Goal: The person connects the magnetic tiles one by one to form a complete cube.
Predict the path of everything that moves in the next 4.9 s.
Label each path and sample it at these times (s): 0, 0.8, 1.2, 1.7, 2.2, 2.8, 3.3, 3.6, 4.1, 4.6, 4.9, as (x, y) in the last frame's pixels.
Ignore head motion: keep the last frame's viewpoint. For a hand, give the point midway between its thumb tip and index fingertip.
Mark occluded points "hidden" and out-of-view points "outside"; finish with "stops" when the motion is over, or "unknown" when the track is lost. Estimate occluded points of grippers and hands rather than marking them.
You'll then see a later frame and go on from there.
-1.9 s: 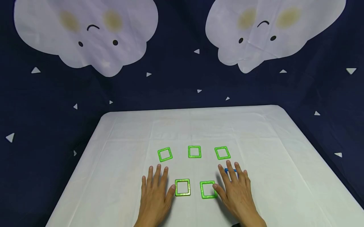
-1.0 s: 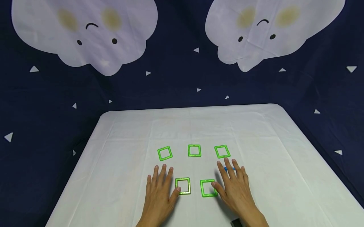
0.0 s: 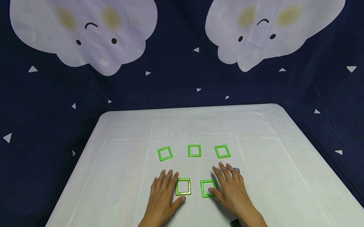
green square magnetic tile: (183, 187) (183, 187) (183, 187) (183, 187) (183, 187) (183, 187) (185, 189) (188, 190) (192, 190) stops
green square magnetic tile: (209, 189) (209, 189) (209, 189) (210, 189) (213, 192) (215, 192) (214, 191) (214, 190) (213, 188) (214, 185) (214, 182)
left hand: (182, 186) (181, 186) (180, 187) (180, 188) (180, 188) (180, 188) (182, 189) (185, 190) (189, 191) stops
right hand: (212, 179) (212, 180) (211, 183) (213, 184) (215, 185) (216, 185) (216, 184) (216, 182) (218, 182) stops

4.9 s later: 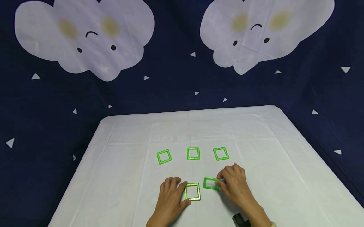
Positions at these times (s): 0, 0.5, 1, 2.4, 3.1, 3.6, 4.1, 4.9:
green square magnetic tile: (212, 183) (211, 179) (205, 175) (196, 177) stops
left hand: (189, 193) (191, 192) (191, 191) (190, 192) (190, 191) (190, 191) (187, 182) (191, 176)
right hand: (218, 182) (217, 178) (212, 174) (201, 175) stops

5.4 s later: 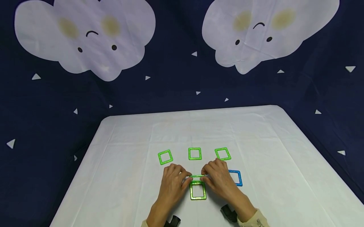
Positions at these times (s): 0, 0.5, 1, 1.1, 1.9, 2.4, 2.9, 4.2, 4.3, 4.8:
green square magnetic tile: (198, 179) (196, 178) (195, 178) (194, 178) (193, 178) (192, 177) (190, 178) stops
left hand: (192, 178) (191, 177) (190, 177) (190, 177) (189, 177) (187, 179) stops
right hand: (202, 178) (205, 174) (219, 158) (222, 156) (226, 151) (226, 152) (226, 150) (230, 149) stops

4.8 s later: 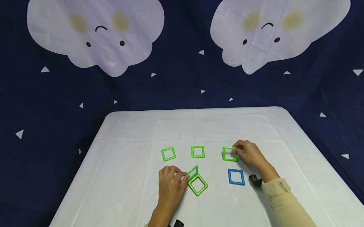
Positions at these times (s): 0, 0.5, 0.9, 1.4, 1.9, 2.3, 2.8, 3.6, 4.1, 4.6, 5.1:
green square magnetic tile: (230, 154) (226, 152) (220, 157) (212, 166) (207, 170) (205, 172) (203, 174) (204, 174) (204, 173) (201, 172) (199, 172)
left hand: (188, 176) (188, 175) (189, 177) (189, 177) (189, 177) (189, 177) (190, 177) (192, 177) (190, 172) (195, 167) (196, 170)
right hand: (234, 149) (233, 152) (226, 158) (217, 168) (213, 172) (211, 174) (209, 176) (208, 175) (208, 174) (205, 172) (203, 171)

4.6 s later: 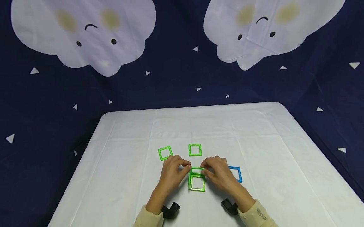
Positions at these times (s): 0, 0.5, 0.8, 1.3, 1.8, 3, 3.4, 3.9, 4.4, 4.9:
left hand: (191, 166) (193, 169) (192, 170) (191, 172) stops
right hand: (202, 171) (200, 170) (200, 169) (204, 152) (202, 140) (198, 149) (199, 149) (201, 146) (202, 147) (207, 149)

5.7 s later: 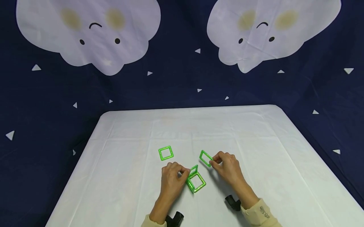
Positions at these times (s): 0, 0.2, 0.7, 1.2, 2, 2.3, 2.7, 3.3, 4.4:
green square magnetic tile: (190, 183) (190, 183) (190, 182) (191, 183) (192, 183) (193, 185) (196, 187) (199, 188) (199, 188)
green square magnetic tile: (192, 171) (192, 171) (192, 171) (192, 170) (192, 171) (191, 171) (191, 174) (191, 178) (189, 179)
green square magnetic tile: (206, 159) (206, 162) (205, 169) (202, 172) (202, 172) (201, 171) (200, 170) (198, 170) (194, 170)
right hand: (213, 162) (212, 165) (211, 173) (208, 176) (208, 176) (208, 174) (207, 172) (205, 169) (198, 154)

